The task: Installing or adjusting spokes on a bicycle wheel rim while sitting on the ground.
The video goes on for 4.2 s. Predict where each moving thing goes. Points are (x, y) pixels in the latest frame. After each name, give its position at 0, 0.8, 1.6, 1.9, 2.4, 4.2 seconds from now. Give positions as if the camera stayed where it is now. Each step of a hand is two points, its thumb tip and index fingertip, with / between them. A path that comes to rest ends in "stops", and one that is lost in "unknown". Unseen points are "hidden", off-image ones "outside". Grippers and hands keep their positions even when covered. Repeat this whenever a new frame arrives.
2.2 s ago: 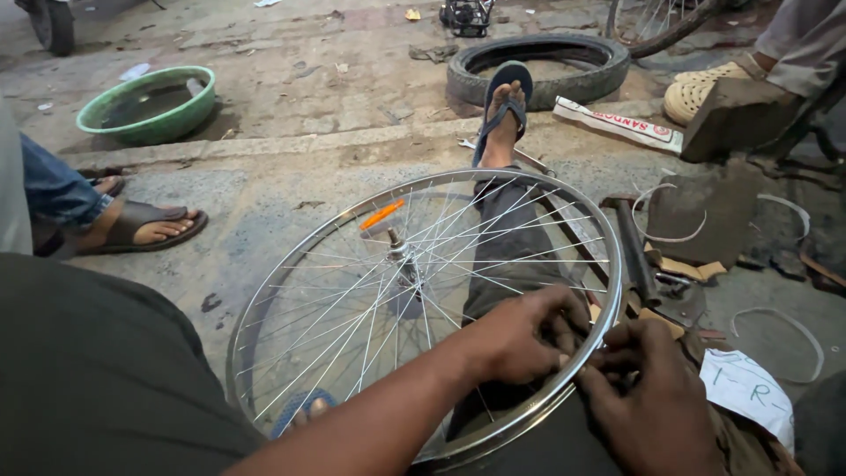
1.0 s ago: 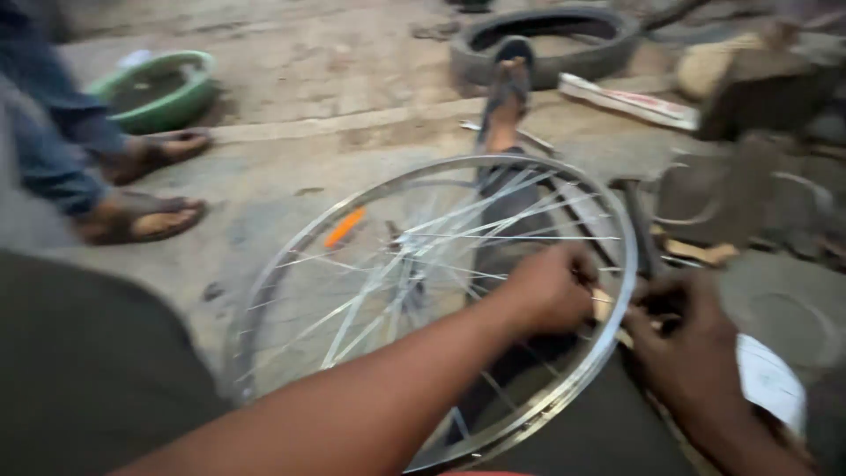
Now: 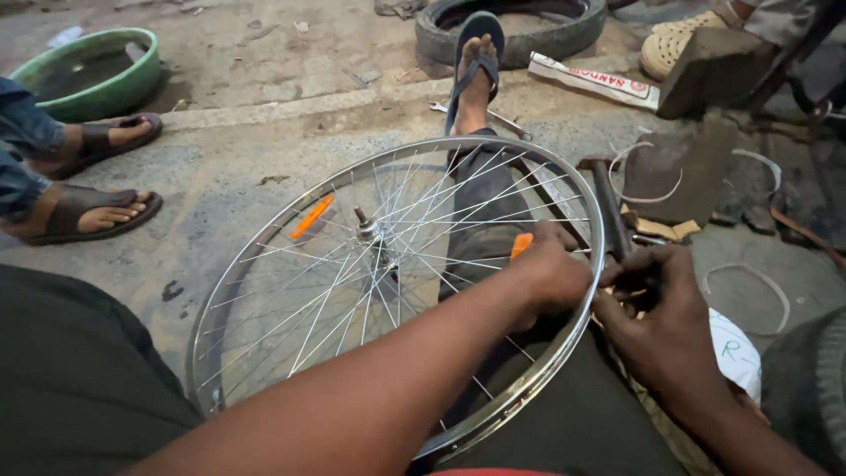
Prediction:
left hand: (603, 287)/(554, 243) (595, 279)/(566, 237) (591, 273)/(565, 242) (594, 288)/(560, 244) (584, 273)/(557, 237) (546, 329)/(568, 292)
right hand: (596, 295)/(632, 271) (597, 297)/(628, 271) (592, 297)/(629, 271) (593, 296)/(633, 268) (593, 298)/(630, 266) (677, 262)/(668, 239)

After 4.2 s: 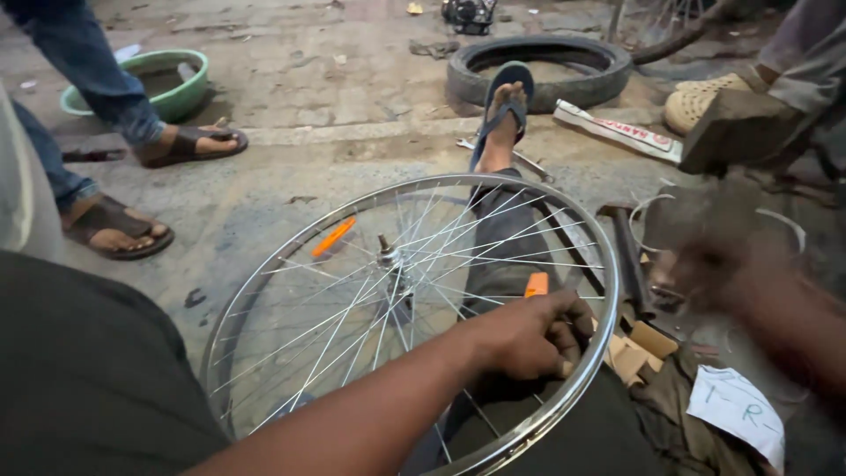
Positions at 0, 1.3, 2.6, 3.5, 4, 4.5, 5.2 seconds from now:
left hand: (564, 372)/(588, 337) (571, 382)/(582, 345) (565, 368)/(575, 320) (566, 361)/(574, 323) (565, 365)/(577, 333) (558, 360)/(570, 331) (558, 361)/(569, 333)
right hand: (698, 315)/(689, 290) (578, 396)/(601, 384) (574, 376)/(597, 368) (571, 375)/(594, 370) (642, 365)/(634, 342) outside (845, 339)/(797, 346)

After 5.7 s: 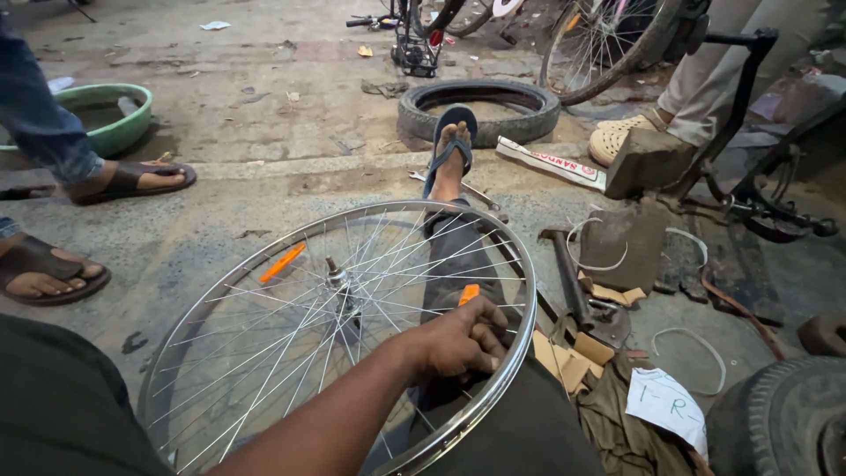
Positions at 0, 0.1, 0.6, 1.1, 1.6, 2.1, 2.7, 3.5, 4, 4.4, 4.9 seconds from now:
spoked bicycle wheel with orange reflectors: (344, 328) (343, 328) (351, 329) (345, 334) (341, 339) (339, 349) (359, 316) (373, 325) stops
left hand: (493, 366)/(502, 329) (494, 366)/(501, 328) (497, 366)/(511, 333) (491, 374)/(506, 341) (492, 375)/(504, 344) (491, 375)/(502, 348) (490, 363)/(495, 345) (541, 350)/(545, 367) (547, 364)/(546, 362) (547, 359)/(541, 369) (546, 345)/(540, 361)

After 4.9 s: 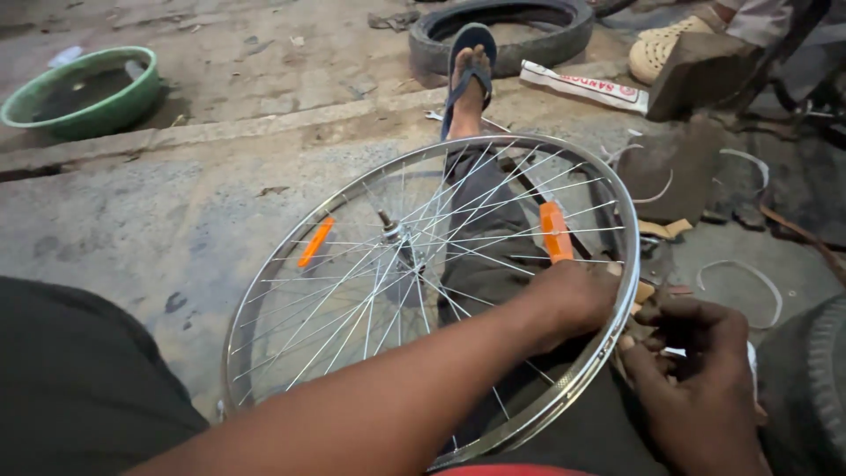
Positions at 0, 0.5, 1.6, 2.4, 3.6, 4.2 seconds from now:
left hand: (625, 291)/(617, 308) (619, 293)/(625, 317) (577, 342)/(584, 308) (573, 356)/(584, 304) (577, 357)/(585, 313) (578, 352)/(582, 314)
right hand: (627, 344)/(679, 307) (606, 359)/(646, 330) (601, 359)/(644, 334) (605, 376)/(641, 347) stops

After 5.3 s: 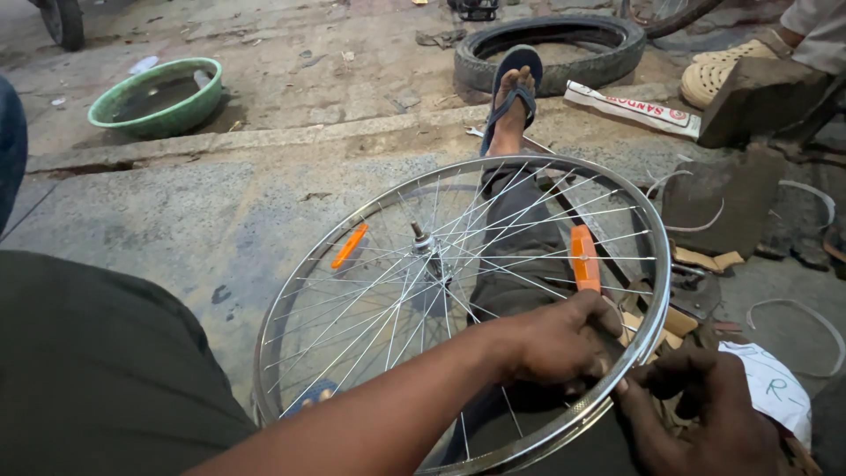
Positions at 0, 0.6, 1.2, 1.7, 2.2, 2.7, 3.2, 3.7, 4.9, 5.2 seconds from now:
spoked bicycle wheel with orange reflectors: (451, 296) (448, 299) (447, 299) (455, 295) (460, 298) (452, 299) (462, 288) (446, 295) (433, 303) (429, 304)
left hand: (597, 368)/(615, 332) (611, 373)/(621, 340) (619, 358)/(616, 331) (623, 356)/(622, 324) (627, 358)/(624, 324) (601, 345)/(587, 322) (564, 384)/(547, 384) (633, 351)/(609, 325) (620, 345)/(616, 347) (621, 344)/(611, 344)
right hand: (625, 390)/(672, 366) (618, 388)/(667, 363) (615, 395)/(660, 360) (627, 390)/(671, 360) (657, 391)/(690, 366) (619, 405)/(644, 378) (600, 382)/(647, 356) (650, 347)/(701, 327) (634, 352)/(686, 334) (636, 355)/(684, 334)

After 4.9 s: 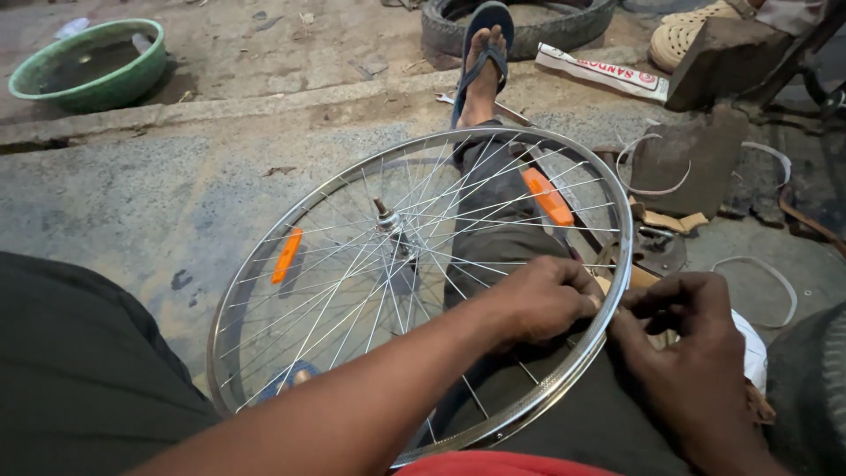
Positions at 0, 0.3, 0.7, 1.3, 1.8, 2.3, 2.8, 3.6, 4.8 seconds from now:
right hand: (611, 313)/(661, 293) (613, 315)/(659, 293) (610, 317)/(660, 291) (606, 319)/(651, 296) (609, 321)/(647, 302) (606, 313)/(655, 294) (606, 321)/(657, 296) (607, 327)/(657, 298) (613, 351)/(644, 335)

